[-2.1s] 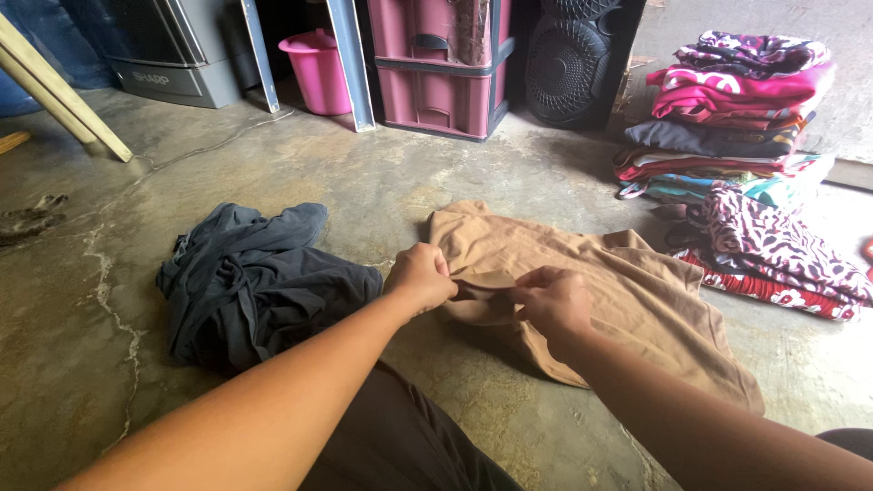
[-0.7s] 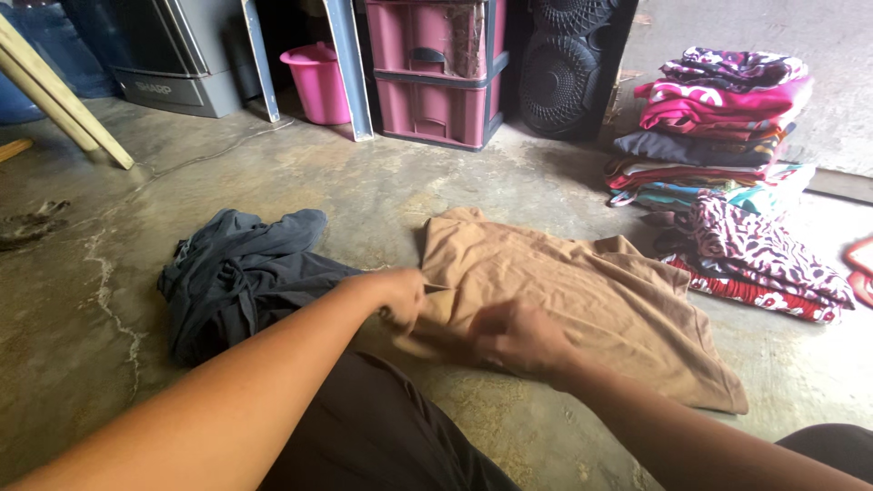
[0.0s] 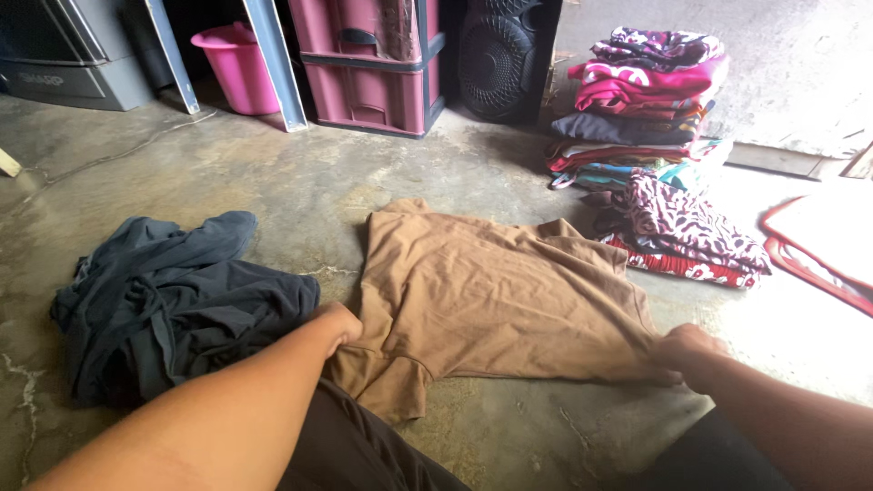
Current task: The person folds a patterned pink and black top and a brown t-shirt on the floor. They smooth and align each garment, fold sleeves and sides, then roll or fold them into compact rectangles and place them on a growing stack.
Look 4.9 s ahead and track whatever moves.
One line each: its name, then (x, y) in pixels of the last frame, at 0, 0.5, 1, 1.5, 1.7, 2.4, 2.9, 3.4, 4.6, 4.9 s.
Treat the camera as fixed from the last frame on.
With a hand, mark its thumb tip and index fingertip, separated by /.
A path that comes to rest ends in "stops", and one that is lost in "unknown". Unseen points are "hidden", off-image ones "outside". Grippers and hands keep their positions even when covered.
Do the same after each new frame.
brown t-shirt: (491, 303) (493, 301) (503, 340) (509, 347) (502, 341) (495, 326) (483, 337) (492, 352) (481, 336) (480, 330)
left hand: (342, 316)/(328, 313) (422, 371)/(405, 351) (423, 370)/(406, 365) (477, 285)/(475, 280) (471, 263)/(478, 255) (416, 243)/(419, 244) (373, 227)/(377, 215) (386, 268)/(382, 279) (389, 196)/(394, 192) (398, 218)/(404, 210)
right hand: (650, 348)/(666, 358) (637, 356)/(660, 369) (628, 333)/(645, 335) (611, 331)/(602, 326) (615, 287)/(620, 291) (650, 207)/(652, 204) (640, 243)/(635, 238) (623, 293)/(625, 290) (625, 266)/(618, 257) (622, 266)/(615, 257)

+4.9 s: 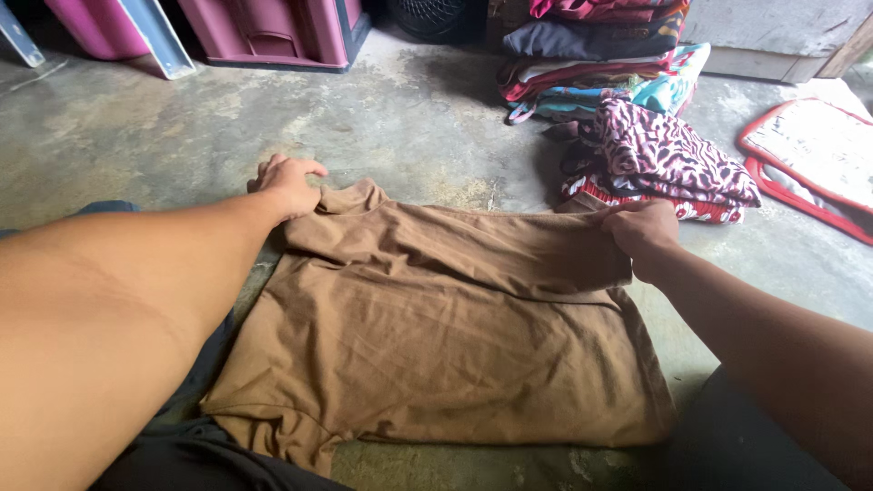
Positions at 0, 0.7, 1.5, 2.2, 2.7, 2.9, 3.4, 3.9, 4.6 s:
brown t-shirt: (443, 327) (445, 328) (439, 314) (429, 317) (417, 269) (420, 275) (460, 291) (459, 308) (457, 312)
left hand: (317, 196)/(324, 184) (324, 228)/(332, 217) (302, 180)/(282, 159) (326, 222)/(340, 188) (300, 157)/(290, 146) (319, 185)/(299, 172) (396, 299)/(404, 256) (440, 464)/(425, 421) (414, 417)/(401, 396)
right hand: (607, 225)/(598, 215) (598, 230)/(590, 220) (591, 202)/(590, 189) (556, 191)/(546, 173) (542, 138)/(552, 117) (537, 195)/(551, 171) (615, 273)/(614, 268) (567, 433)/(558, 399) (596, 365)/(594, 374)

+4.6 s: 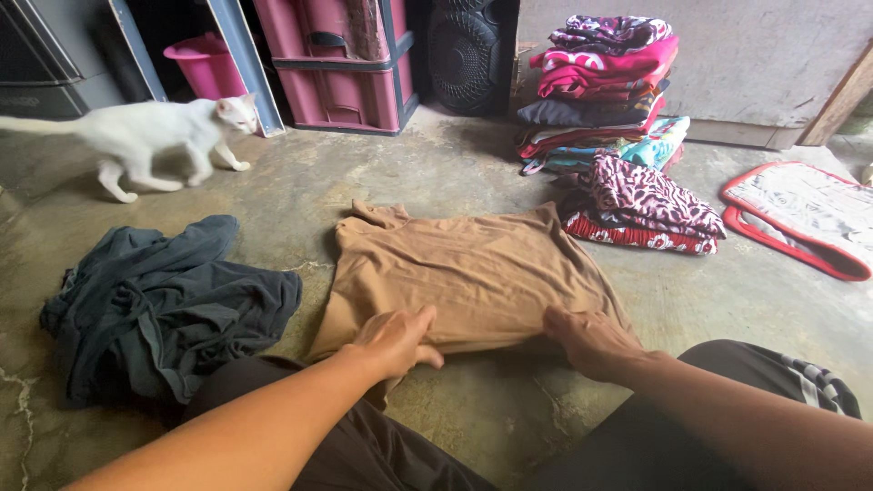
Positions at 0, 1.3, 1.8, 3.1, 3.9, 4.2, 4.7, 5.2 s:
brown t-shirt: (461, 282) (495, 287) (517, 277) (498, 292) (489, 286) (488, 284) (478, 291) (451, 291)
left hand: (426, 351)/(418, 337) (361, 246)/(361, 244) (377, 243)/(372, 236) (380, 256)/(370, 238) (370, 255)/(379, 244) (344, 237)/(344, 233) (347, 256)/(342, 257) (352, 248)/(341, 237)
right hand: (562, 329)/(562, 339) (409, 323)/(403, 321) (472, 292)/(471, 278) (411, 299)/(411, 291) (405, 338)/(410, 331) (354, 312)/(357, 305) (382, 306)/(368, 298) (513, 295)/(509, 266)

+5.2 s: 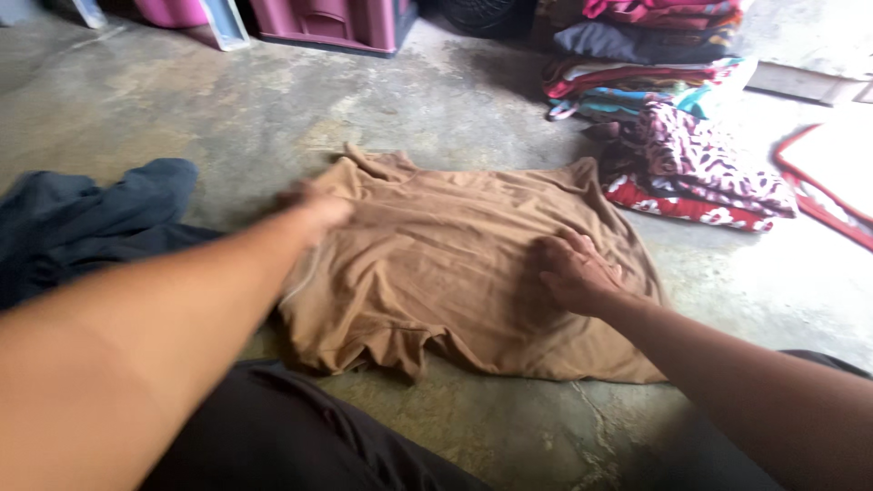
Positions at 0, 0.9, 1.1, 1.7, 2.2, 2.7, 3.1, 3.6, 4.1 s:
brown t-shirt: (471, 266) (484, 263) (491, 268) (489, 266) (492, 272) (492, 265) (496, 263) (485, 263) (479, 269)
left hand: (350, 207)/(336, 191) (461, 318)/(450, 287) (465, 376)/(442, 349) (381, 347)/(391, 322) (375, 336)/(370, 327) (400, 310)/(400, 299) (337, 333)/(363, 305) (284, 322)/(313, 296) (296, 264)/(314, 243)
right hand: (547, 277)/(542, 241) (551, 317)/(543, 276) (549, 363)/(551, 327) (612, 370)/(595, 363) (661, 335)/(637, 335) (678, 336)/(664, 332) (705, 319)/(670, 311) (686, 331)/(681, 323) (677, 291)/(662, 282)

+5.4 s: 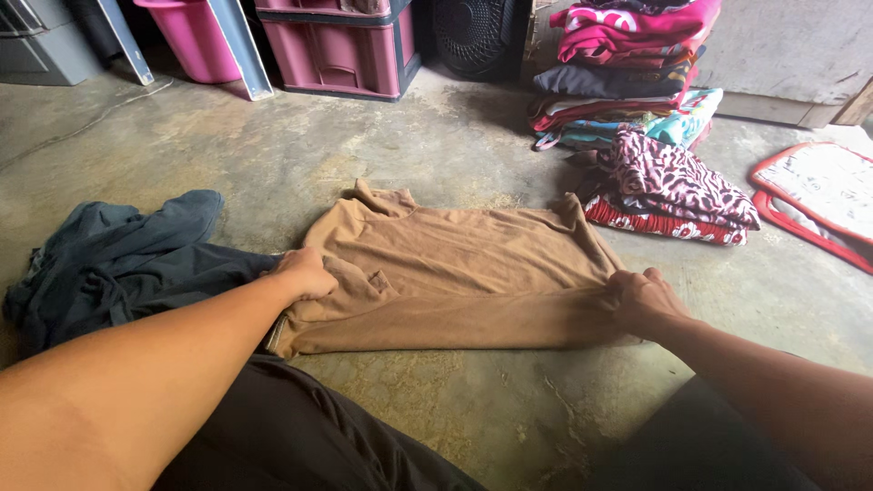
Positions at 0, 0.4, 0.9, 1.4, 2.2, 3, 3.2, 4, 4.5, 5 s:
brown t-shirt: (457, 280) (460, 280) (463, 264) (471, 277) (459, 286) (476, 288) (476, 286) (466, 294) (467, 304) (475, 305)
left hand: (325, 288)/(314, 287) (339, 272)/(339, 262) (331, 257)/(334, 246) (324, 284)/(334, 264) (327, 327)/(329, 302) (403, 229)/(407, 226) (420, 216)/(436, 206) (341, 223)/(351, 220) (313, 280)/(341, 270) (319, 310)/(344, 296)
right hand: (615, 306)/(607, 282) (505, 294)/(496, 273) (383, 291)/(372, 274) (404, 280)/(394, 268) (566, 291)/(550, 281) (590, 221)/(571, 210) (577, 212)/(558, 199) (611, 229)/(610, 218) (633, 288)/(620, 283) (608, 278)/(620, 291)

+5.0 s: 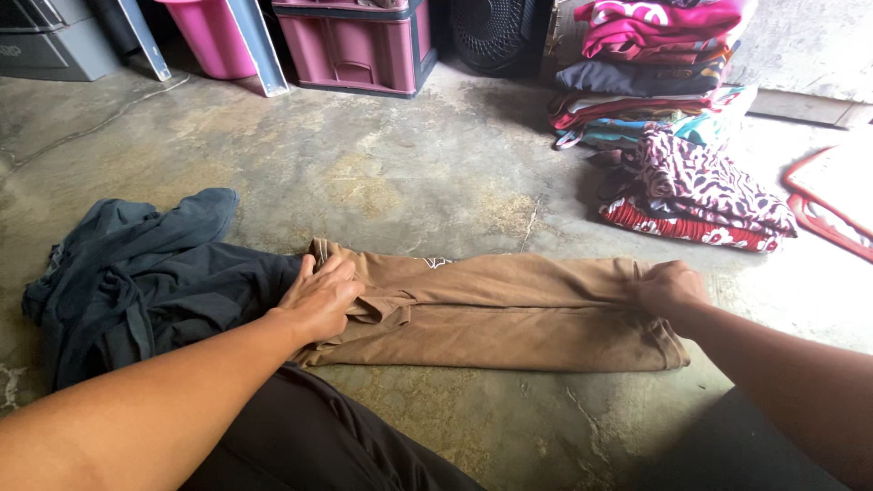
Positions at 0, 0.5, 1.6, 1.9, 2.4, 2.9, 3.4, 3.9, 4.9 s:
left hand: (332, 313)/(358, 299) (379, 311)/(385, 301) (420, 300)/(419, 295) (431, 308)/(439, 291) (337, 275)/(329, 269) (337, 322)/(340, 302) (343, 282)/(342, 272) (336, 283)/(324, 292) (411, 302)/(416, 287)
right hand: (631, 285)/(643, 299) (646, 281)/(657, 292) (641, 274)/(651, 282) (651, 270)/(661, 270) (517, 265)/(502, 265) (403, 310)/(395, 304) (417, 285)/(406, 271) (391, 335)/(387, 308) (499, 285)/(495, 279)

